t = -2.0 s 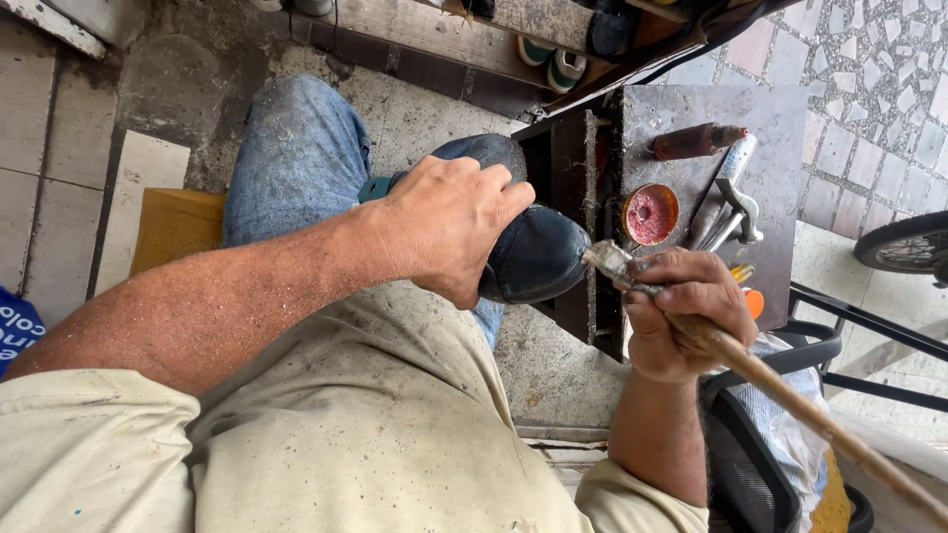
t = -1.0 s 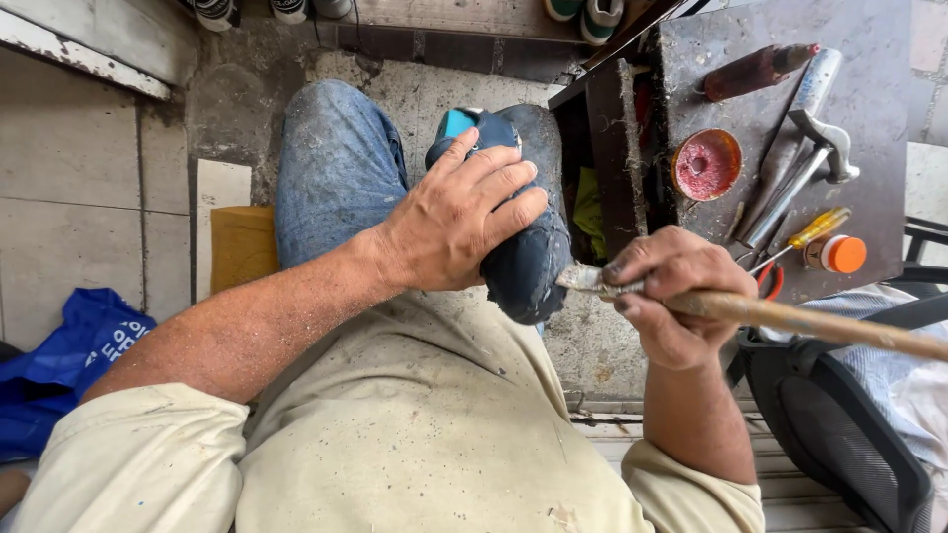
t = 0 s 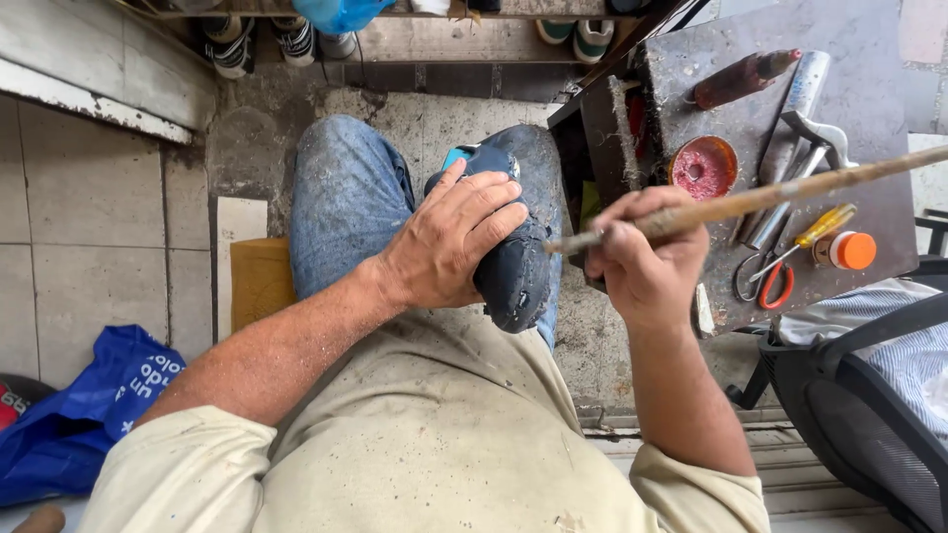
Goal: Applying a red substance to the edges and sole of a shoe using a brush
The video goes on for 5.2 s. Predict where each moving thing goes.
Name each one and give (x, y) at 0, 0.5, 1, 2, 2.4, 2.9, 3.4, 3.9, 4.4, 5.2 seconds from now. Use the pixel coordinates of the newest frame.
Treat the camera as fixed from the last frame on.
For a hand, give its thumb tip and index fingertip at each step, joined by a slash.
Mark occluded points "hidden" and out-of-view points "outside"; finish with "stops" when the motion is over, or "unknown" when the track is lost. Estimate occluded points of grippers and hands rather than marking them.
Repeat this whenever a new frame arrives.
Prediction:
navy shoe with maroon stripe on a teal last: (511, 255) (509, 244) (519, 227) (517, 214) (521, 216) (422, 171) (443, 255) (450, 272) (471, 300) (502, 347)
long wooden-handled brush: (748, 201) (754, 250) (842, 305) (890, 342) (906, 254) outside (883, 181) (838, 219) (810, 329) (924, 212)
left hand: (515, 281)/(527, 210) (484, 279)/(522, 197) (498, 292)/(518, 177) (528, 286)/(496, 180) (510, 292)/(512, 173) (400, 144)/(434, 114) (442, 189)/(484, 163) (464, 162)/(477, 177) (509, 194)/(512, 185) (544, 266)/(530, 199)
right hand: (618, 230)/(640, 215) (623, 281)/(657, 260) (664, 244)/(717, 239) (632, 235)/(666, 270) (682, 197)/(742, 203) (749, 180)/(761, 177) (735, 163)/(740, 167) (759, 169)/(773, 174) (636, 300)/(696, 277) (740, 205)/(807, 181)

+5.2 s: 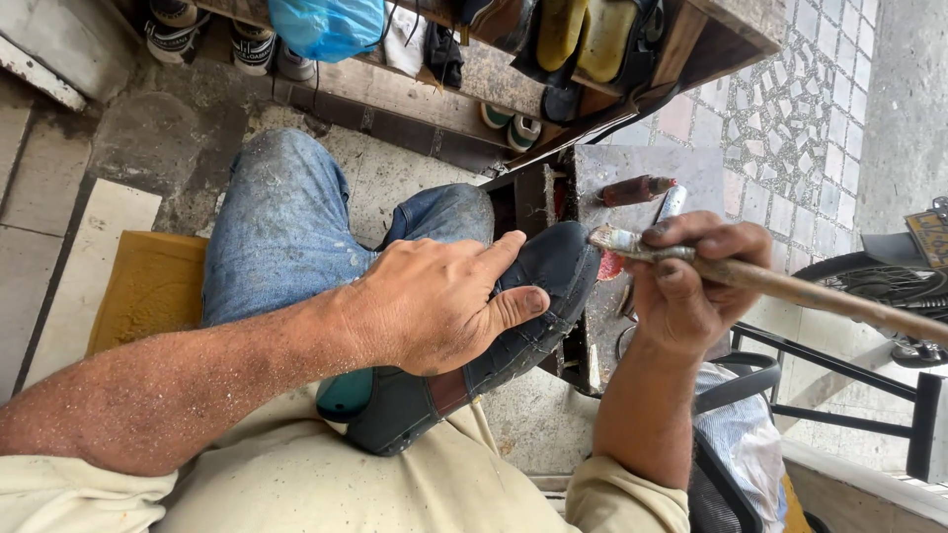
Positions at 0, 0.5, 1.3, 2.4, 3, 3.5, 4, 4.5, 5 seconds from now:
navy shoe with maroon stripe on a teal last: (486, 355) (458, 355) (436, 331) (425, 324) (424, 322) (426, 329) stops
long wooden-handled brush: (778, 284) (698, 429) (692, 329) (703, 316) (568, 411) (592, 417) (585, 421) (714, 302) (636, 435)
left hand: (547, 284)/(516, 238) (528, 275)/(492, 247) (500, 234)/(471, 245) (481, 223)/(455, 242) (477, 227)/(450, 244) (488, 238)/(453, 249) (491, 237)/(459, 246) (488, 243)/(454, 248) (497, 241)/(461, 249)
right hand: (673, 266)/(714, 256) (593, 384)/(608, 380) (566, 341)/(600, 337) (511, 290)/(553, 312) (483, 306)/(516, 333) (492, 311)/(531, 335) (480, 320)/(522, 342) (550, 300)/(599, 316) (498, 307)/(536, 339)

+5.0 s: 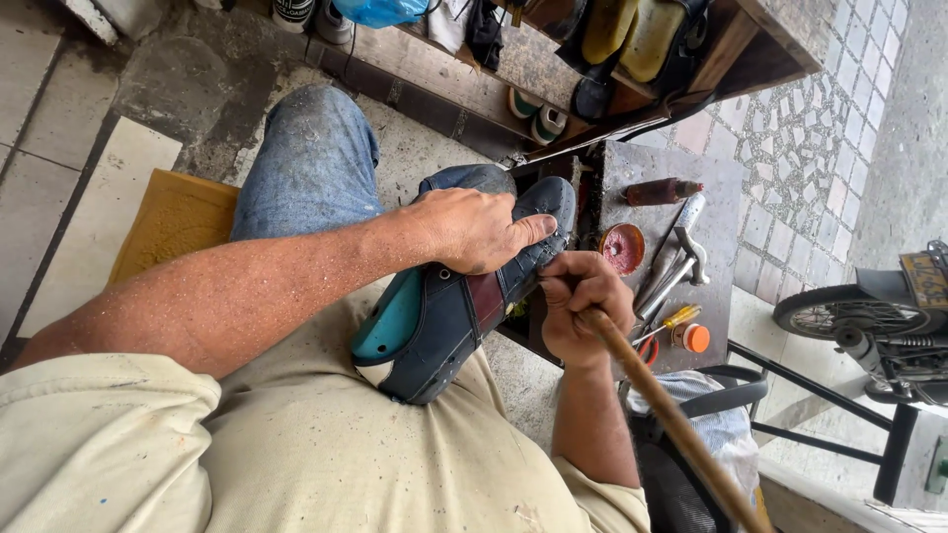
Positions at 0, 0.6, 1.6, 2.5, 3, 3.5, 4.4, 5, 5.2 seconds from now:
navy shoe with maroon stripe on a teal last: (468, 292) (470, 299) (505, 309) (498, 322) (483, 306) (466, 275) (396, 214) (454, 269) (460, 274)
long wooden-handled brush: (664, 407) (777, 367) (800, 290) (820, 281) (755, 332) (761, 345) (744, 299) (695, 320) (652, 344)
left hand: (552, 209)/(503, 219) (556, 217)/(506, 217) (565, 255)/(550, 206) (577, 262)/(554, 209) (572, 231)/(537, 201) (536, 217)/(518, 198) (394, 142)/(410, 165) (503, 195)/(483, 201) (520, 208)/(488, 199)
right hand: (540, 275)/(572, 310) (727, 373)/(682, 328) (697, 249)/(730, 252) (704, 284)/(736, 273) (631, 333)/(663, 340) (578, 311)/(580, 327) (668, 255)/(673, 263) (654, 307)/(673, 298) (552, 341)/(592, 325)

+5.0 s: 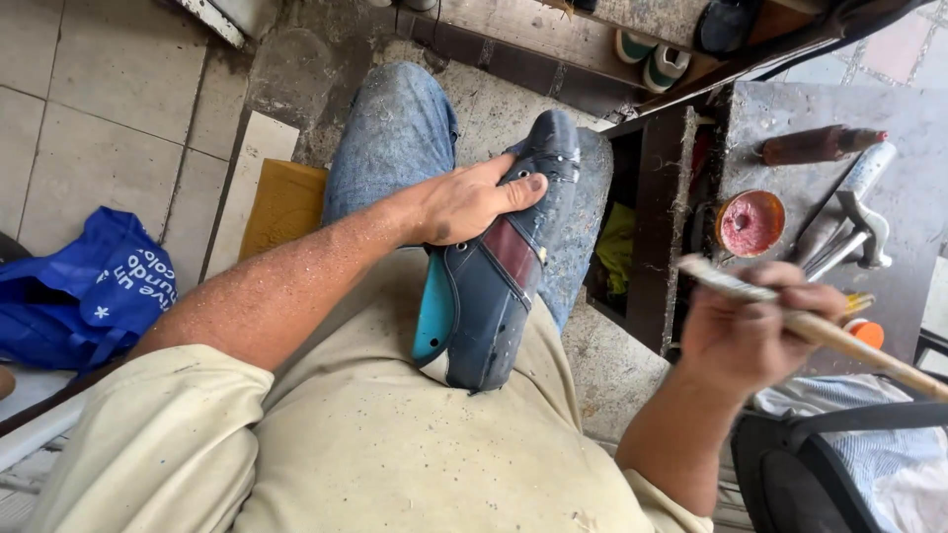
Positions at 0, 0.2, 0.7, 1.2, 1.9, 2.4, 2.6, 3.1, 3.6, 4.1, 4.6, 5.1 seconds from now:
navy shoe with maroon stripe on a teal last: (498, 259) (501, 266) (499, 269) (502, 269) (499, 260) (493, 268) (497, 267) (503, 269) (511, 274) (493, 263) (493, 263) (493, 270)
long wooden-handled brush: (822, 332) (747, 362) (779, 276) (748, 277) (715, 394) (730, 378) (776, 299) (814, 272) (744, 270) (683, 330) (690, 314) (774, 294)
left hand: (545, 175)/(539, 178) (560, 192)/(542, 176) (563, 197)/(541, 161) (554, 194)/(520, 196) (547, 185)/(528, 180) (554, 184)/(543, 169) (561, 185)/(550, 157) (574, 198)/(558, 152) (566, 187)/(552, 179) (528, 172)/(511, 216) (531, 173)/(521, 216) (559, 189)/(541, 186)
right hand: (759, 310)/(791, 300) (612, 345)/(665, 330) (653, 249)/(706, 244) (628, 264)/(678, 247) (596, 375)/(602, 376) (566, 352)/(602, 346) (651, 249)/(690, 253) (680, 250)/(727, 246) (638, 272)/(684, 252) (575, 352)/(599, 349) (569, 357)/(598, 337) (633, 239)/(680, 263)

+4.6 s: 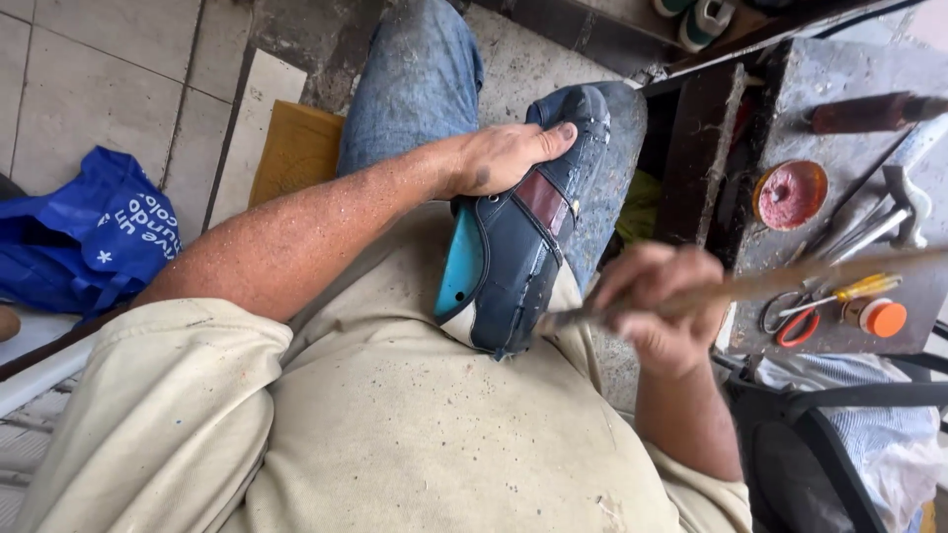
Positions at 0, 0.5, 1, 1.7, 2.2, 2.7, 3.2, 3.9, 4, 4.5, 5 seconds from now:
navy shoe with maroon stripe on a teal last: (529, 222) (532, 230) (552, 242) (552, 236) (545, 227) (562, 207) (567, 207) (581, 168) (581, 167) (573, 152) (594, 141)
long wooden-handled brush: (748, 284) (840, 267) outside (771, 332) (894, 361) (828, 123) (905, 213) (907, 267) (936, 258) outside outside
left hand: (583, 124)/(558, 173) (619, 142)/(586, 141) (653, 167)/(608, 135) (622, 156)/(572, 170) (601, 182)/(599, 194) (597, 164)/(590, 182) (565, 177)/(576, 157) (516, 231)/(557, 136) (518, 230)/(560, 135) (518, 216)/(553, 114) (550, 190)/(569, 93)
right hand: (609, 323)/(644, 305) (685, 203)/(737, 231) (771, 167)/(821, 168) (625, 332)/(658, 329) (714, 242)/(736, 254) (744, 197)/(776, 209) (830, 214)/(826, 224) (828, 190)/(847, 189) (841, 190)/(857, 194) (867, 197)/(881, 205) (863, 200)/(871, 215)

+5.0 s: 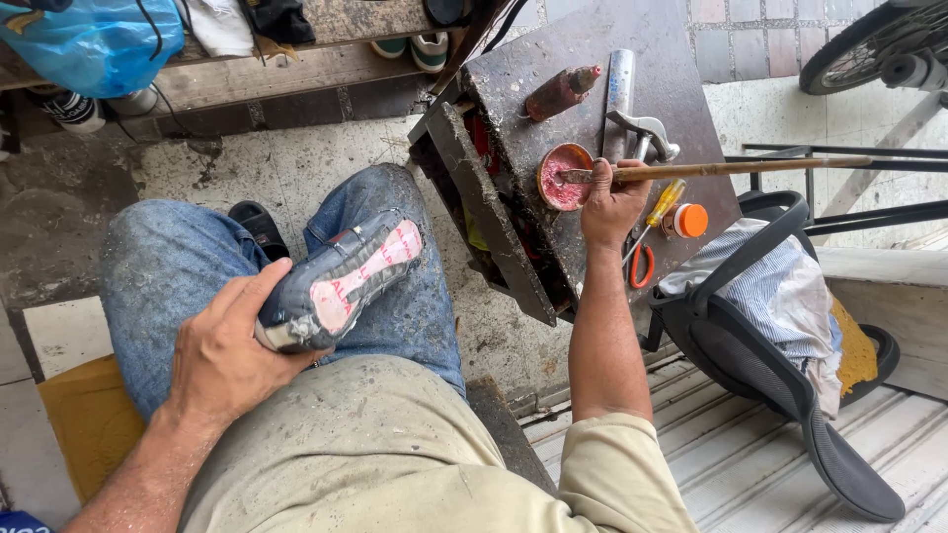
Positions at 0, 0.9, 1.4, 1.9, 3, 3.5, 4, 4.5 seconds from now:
navy shoe with maroon stripe on a teal last: (338, 281) (402, 334) (405, 342) (404, 332) (407, 354) (400, 349) (413, 327) (398, 339)
long wooden-handled brush: (714, 169) (618, 375) (615, 342) (611, 343) (632, 341) (635, 355) (644, 315) (621, 405)
left hand: (327, 347)/(281, 262) (394, 360)/(405, 299) (365, 373)/(410, 327) (363, 371)/(412, 328) (377, 384)/(386, 345) (386, 403)/(409, 323) (364, 390)/(404, 337) (387, 378)/(397, 313)
right hand: (604, 162)/(618, 169) (507, 389)/(529, 366) (509, 359)/(534, 340) (511, 358)/(535, 343) (508, 342)/(540, 320) (513, 370)/(547, 360) (524, 312)/(552, 300) (498, 424)/(512, 422)

